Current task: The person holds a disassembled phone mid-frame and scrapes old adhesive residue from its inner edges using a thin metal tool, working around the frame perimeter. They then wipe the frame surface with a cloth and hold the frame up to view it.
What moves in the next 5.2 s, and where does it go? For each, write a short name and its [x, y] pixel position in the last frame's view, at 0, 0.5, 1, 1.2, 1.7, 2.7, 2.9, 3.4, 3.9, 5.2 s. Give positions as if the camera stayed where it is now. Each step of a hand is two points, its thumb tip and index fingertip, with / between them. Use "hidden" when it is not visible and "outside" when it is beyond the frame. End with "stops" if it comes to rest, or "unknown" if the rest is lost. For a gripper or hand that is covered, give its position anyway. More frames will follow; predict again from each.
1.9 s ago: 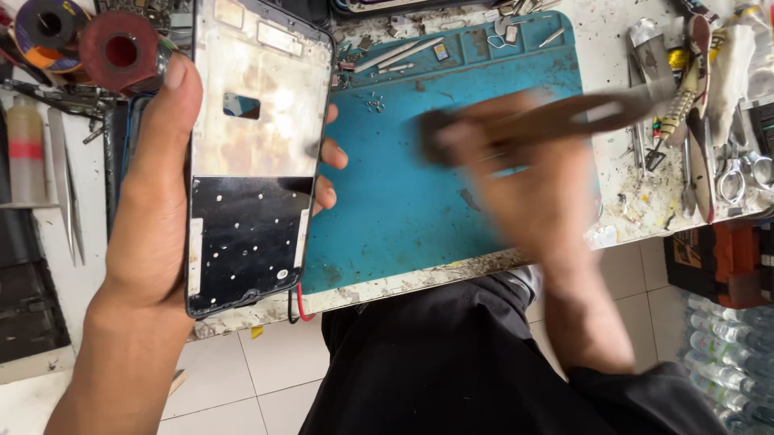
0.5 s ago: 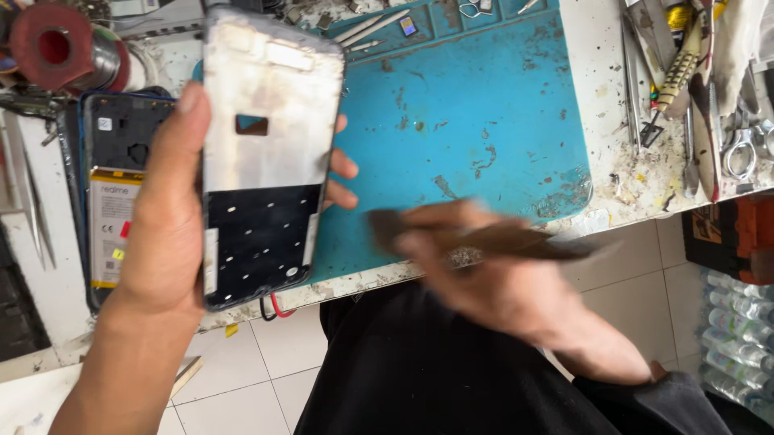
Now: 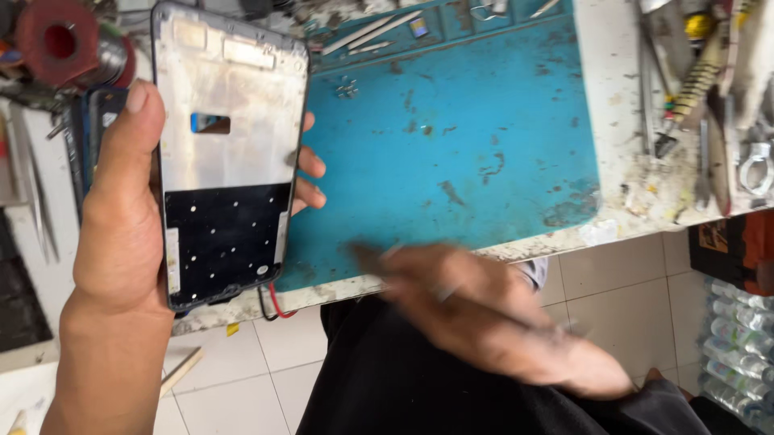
silver and black phone mid-frame: [230, 157] [205, 147] [198, 133] [198, 133] [186, 126] [279, 134] [292, 139] [284, 137] [284, 149] [303, 189]
wooden-handled brush: [460, 296] [446, 197] [414, 342] [379, 283] [615, 84] [708, 49] [584, 116] [683, 175] [658, 181] hidden
left hand: [146, 64]/[269, 79] [102, 42]/[245, 56] [86, 30]/[237, 43] [83, 25]/[240, 45] [67, 13]/[225, 40] [232, 33]/[349, 85] [253, 34]/[359, 84] [244, 35]/[342, 78] [245, 67]/[344, 115] [261, 114]/[375, 154]
right hand: [447, 269]/[452, 249] [385, 213]/[386, 183] [382, 307]/[336, 294] [372, 258]/[325, 244] [526, 93]/[548, 64] [628, 63]/[636, 45] [525, 120]/[535, 96] [620, 174]/[635, 157] [579, 169]/[585, 155] [628, 186]/[669, 149]

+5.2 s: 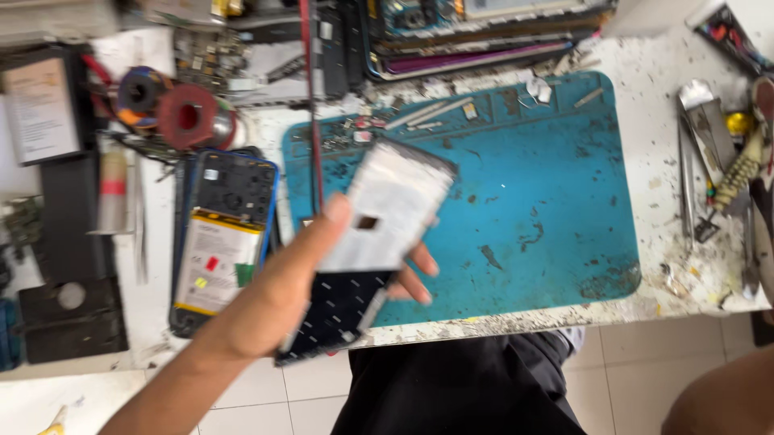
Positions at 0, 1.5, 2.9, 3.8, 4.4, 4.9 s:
silver and black phone mid-frame: [363, 251] [469, 237] [450, 230] [280, 263] [312, 267] [381, 284]
left hand: [339, 194]/[425, 221] [377, 167]/[510, 180] [358, 191]/[479, 160] [136, 393]/[313, 215] [167, 362]/[360, 210] [263, 367]/[446, 230]
right hand: [672, 267]/[716, 237] outside/[463, 385] outside/[426, 295] [465, 434]/[443, 339] outside/[432, 306] [440, 386]/[428, 304]

